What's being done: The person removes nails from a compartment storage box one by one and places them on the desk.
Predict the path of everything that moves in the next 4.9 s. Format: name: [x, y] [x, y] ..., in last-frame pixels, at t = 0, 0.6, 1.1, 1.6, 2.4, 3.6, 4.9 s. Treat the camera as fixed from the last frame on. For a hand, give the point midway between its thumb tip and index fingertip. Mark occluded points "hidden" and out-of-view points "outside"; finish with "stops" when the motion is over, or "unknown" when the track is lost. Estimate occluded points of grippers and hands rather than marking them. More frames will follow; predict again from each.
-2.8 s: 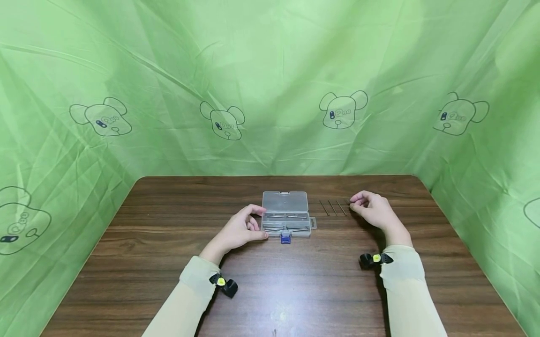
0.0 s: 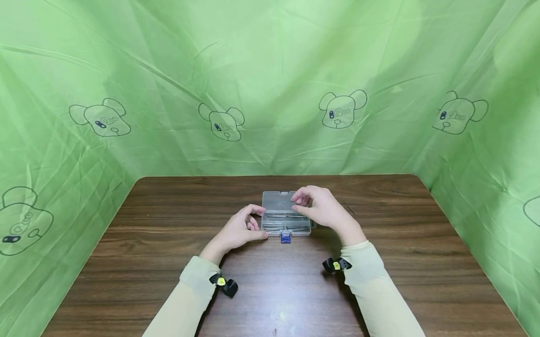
thin metal nail: hidden hidden hidden hidden [279, 218] [282, 205] [351, 190]
right hand: [292, 207] [278, 215] [278, 220] [276, 221] [278, 222] [281, 208] [353, 194]

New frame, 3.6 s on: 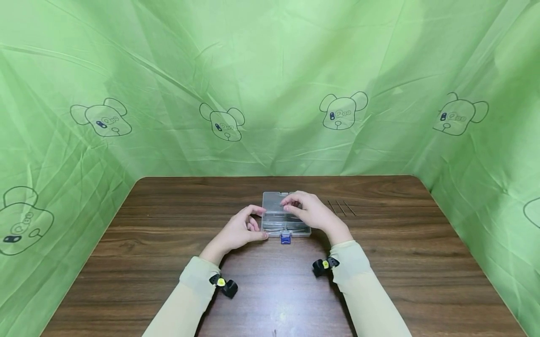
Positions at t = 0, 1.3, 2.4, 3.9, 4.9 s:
thin metal nail: [283, 205] [351, 189] [356, 206] stops
right hand: [282, 208] [354, 194] [359, 207] [358, 205] [302, 210]

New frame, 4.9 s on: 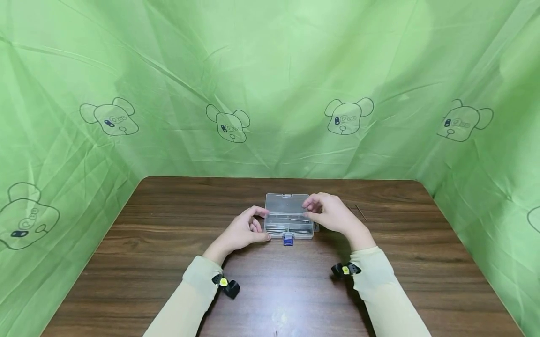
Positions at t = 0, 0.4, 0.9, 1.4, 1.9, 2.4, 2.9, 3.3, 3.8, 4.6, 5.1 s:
thin metal nail: hidden hidden hidden [295, 221] [296, 222] [295, 222] [296, 222] [296, 222] [297, 221] [301, 211] [318, 200]
right hand: [305, 213] [300, 219] [298, 223] [298, 224] [298, 225] [297, 225] [297, 225] [298, 226] [299, 225] [303, 213] [320, 203]

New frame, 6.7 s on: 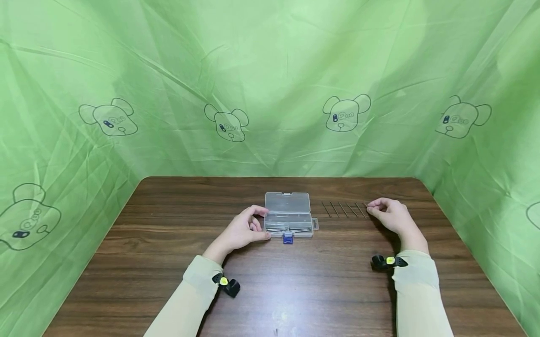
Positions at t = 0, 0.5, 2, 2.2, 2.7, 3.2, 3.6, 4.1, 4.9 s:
right hand: [370, 209] [368, 210] [357, 190] [342, 194] [299, 213] [282, 218] [278, 222] [279, 222] [282, 224]

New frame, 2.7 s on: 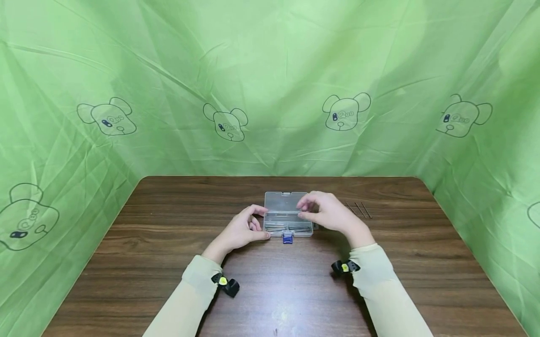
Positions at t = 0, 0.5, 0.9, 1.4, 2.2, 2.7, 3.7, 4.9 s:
thin metal nail: hidden hidden hidden hidden [281, 220] [283, 218] [292, 197] [360, 193]
right hand: [298, 213] [282, 218] [277, 221] [279, 222] [282, 223] [284, 223] [298, 200] [364, 197]

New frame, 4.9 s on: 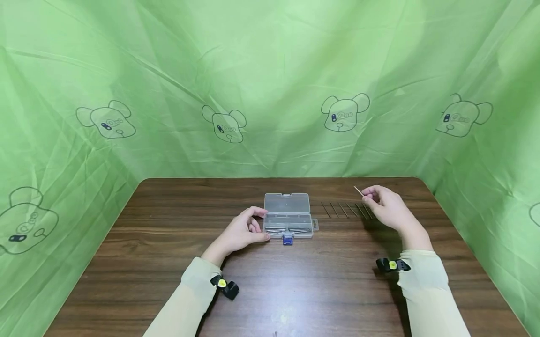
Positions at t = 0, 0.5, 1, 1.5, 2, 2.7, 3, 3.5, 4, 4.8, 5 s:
thin metal nail: [359, 192] [375, 202] [373, 209] stops
right hand: [364, 197] [380, 208] [378, 214] [378, 214] [376, 207] [351, 201] [332, 206] [282, 226] [270, 231] stops

